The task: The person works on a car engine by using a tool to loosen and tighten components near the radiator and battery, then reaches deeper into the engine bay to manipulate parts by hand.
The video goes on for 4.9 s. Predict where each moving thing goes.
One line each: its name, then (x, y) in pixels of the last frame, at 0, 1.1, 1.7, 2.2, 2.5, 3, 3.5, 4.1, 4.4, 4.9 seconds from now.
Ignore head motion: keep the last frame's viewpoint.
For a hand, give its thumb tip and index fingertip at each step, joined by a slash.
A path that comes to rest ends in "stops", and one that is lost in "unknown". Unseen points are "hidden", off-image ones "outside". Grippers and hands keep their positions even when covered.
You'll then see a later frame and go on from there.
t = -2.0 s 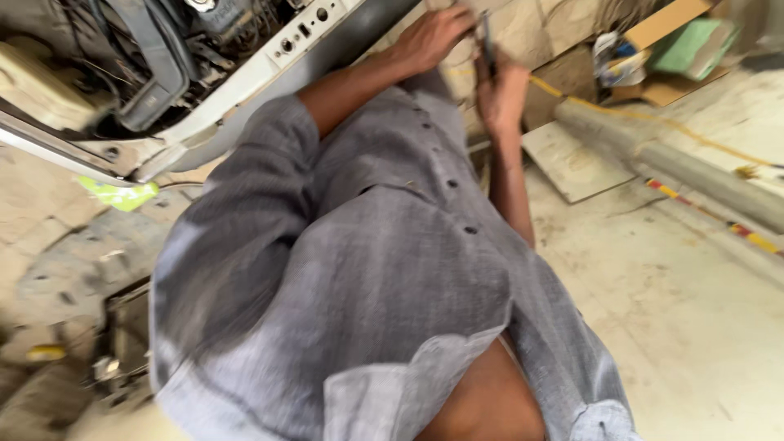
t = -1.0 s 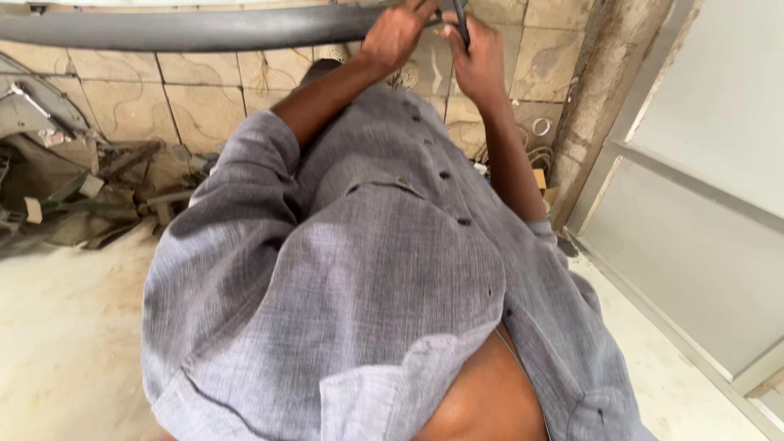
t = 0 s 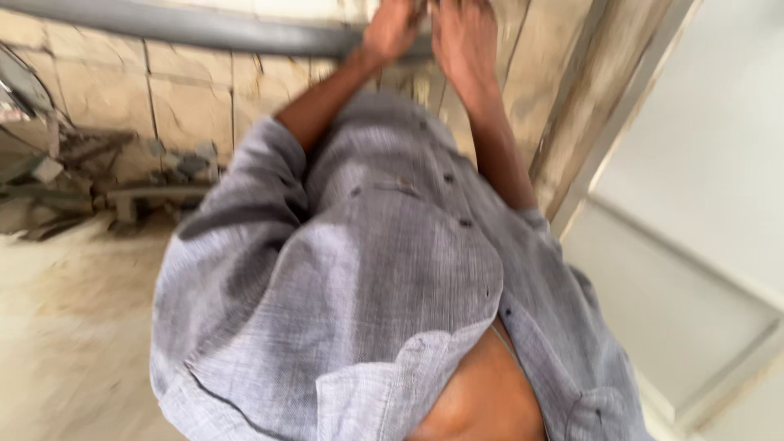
metal T-handle socket wrench: (429, 10) outside outside outside outside outside outside outside outside outside
left hand: (424, 12)/(426, 1) outside (415, 6)/outside outside outside outside outside outside outside outside
right hand: (439, 14)/outside (406, 1)/outside outside outside outside outside outside outside outside outside

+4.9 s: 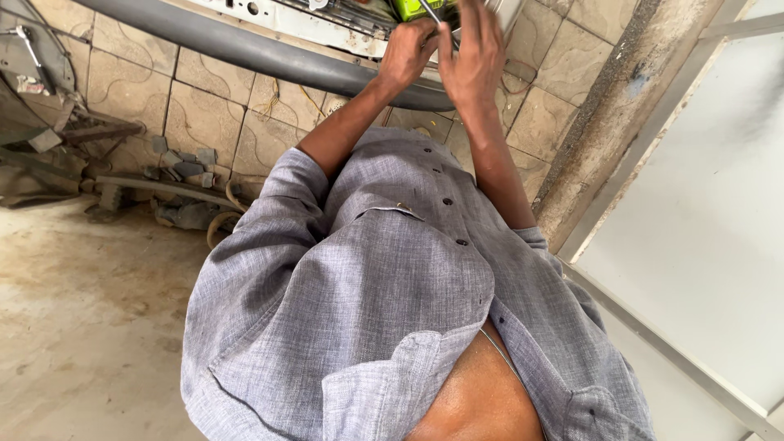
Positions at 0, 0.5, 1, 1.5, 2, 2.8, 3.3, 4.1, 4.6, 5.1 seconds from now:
metal T-handle socket wrench: (439, 22) (447, 10) (444, 10) (448, 14) (436, 23) (433, 15) (441, 24) (439, 20) (421, 90) (419, 109)
left hand: (438, 39)/(435, 32) (440, 35)/(440, 27) (442, 29)/(435, 19) (444, 37)/(442, 28) (443, 46)/(448, 36) (438, 34)/(437, 24) (442, 37)/(443, 25) (442, 39)/(435, 28) (426, 77)/(433, 50) (426, 99)/(427, 83)
right hand: (448, 31)/(458, 3) (444, 24)/outside (442, 26)/outside (443, 15)/outside (453, 35)/(431, 19) (449, 32)/(431, 14) (455, 37)/(444, 14) (444, 41)/(452, 20) (440, 79)/(439, 57) (429, 116)/(440, 118)

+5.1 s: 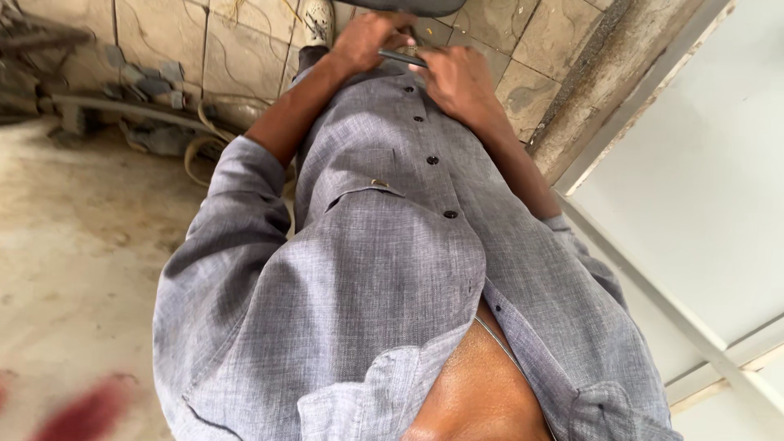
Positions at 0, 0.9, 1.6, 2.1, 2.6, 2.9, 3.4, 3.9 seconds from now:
metal T-handle socket wrench: (402, 55) (447, 10) (383, 16) (370, 7) outside outside outside outside
left hand: (411, 41)/(412, 19) (435, 1)/(430, 2) (369, 22)/(352, 6) outside outside outside outside outside
right hand: (413, 68)/(427, 69) (432, 12)/(440, 14) (378, 35)/(380, 40) (362, 29)/(385, 44) (358, 15)/(381, 32) (346, 15)/(367, 16) (325, 6)/outside (314, 10)/(337, 0)

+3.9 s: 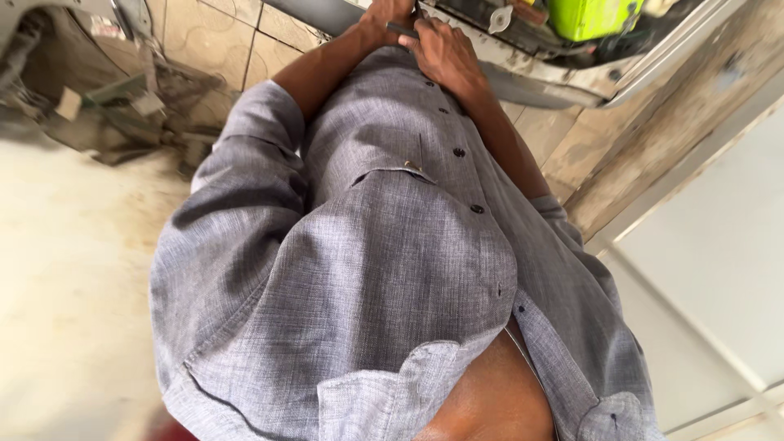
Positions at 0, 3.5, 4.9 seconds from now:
metal T-handle socket wrench: (404, 27) outside outside
left hand: (419, 21)/(412, 9) outside outside
right hand: (402, 37)/(422, 32) outside outside

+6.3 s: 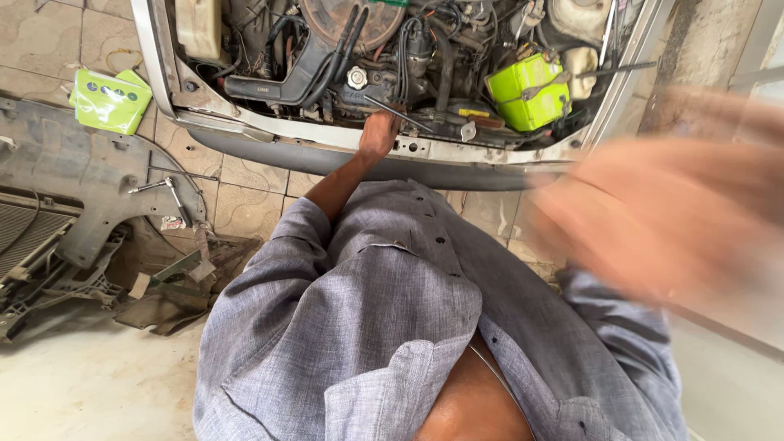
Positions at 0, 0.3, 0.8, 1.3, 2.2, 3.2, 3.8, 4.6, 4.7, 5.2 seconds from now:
metal T-handle socket wrench: (397, 114) (397, 117) (392, 121) (388, 158) (384, 116) (380, 102) (386, 108) (392, 108) (392, 106) (381, 110)
left hand: (400, 115)/(402, 109) (402, 118)/(405, 109) (398, 125)/(400, 119) (391, 148)/(392, 138) (391, 117)/(392, 112) (391, 124)/(390, 123) (396, 126)/(393, 123) stops
right hand: (475, 131)/(496, 98) (503, 144)/(523, 114) (539, 123)/(558, 83) (557, 119)/(574, 73) (510, 118)/(513, 73) (408, 123)/(405, 119) (407, 118)/(390, 105) (396, 109)/(396, 85) (402, 106)/(386, 80) (404, 109)/(387, 83)

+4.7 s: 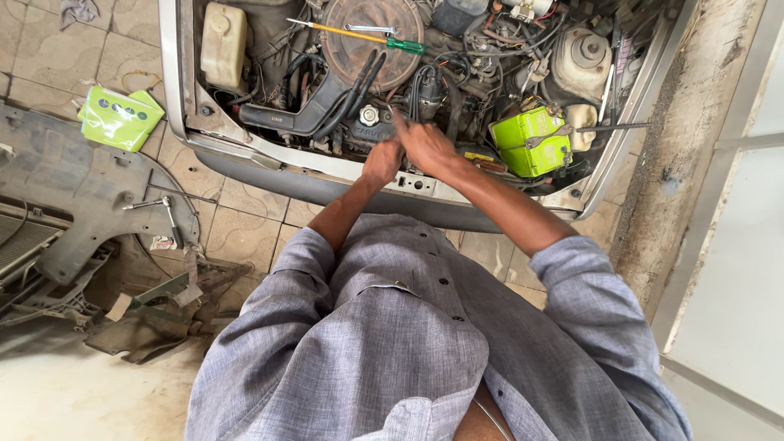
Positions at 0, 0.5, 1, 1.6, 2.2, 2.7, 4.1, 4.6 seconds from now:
metal T-handle socket wrench: (399, 135) (388, 138) (409, 144) (402, 156) (370, 166) (366, 168) (364, 171) (359, 170)
left hand: (401, 148)/(399, 149) (399, 149)/(401, 145) (403, 143)/(403, 136) (400, 167)/(402, 160) (379, 184)/(385, 170) (374, 184)/(379, 172) (358, 169)/(363, 159) (357, 172)/(362, 165)
right hand: (409, 136)/(396, 111) (411, 139)/(396, 114) (416, 137)/(405, 112) (408, 165)/(410, 155) (386, 189)/(387, 178) (379, 192)/(380, 176) (356, 169)/(380, 152) (358, 182)/(364, 168)

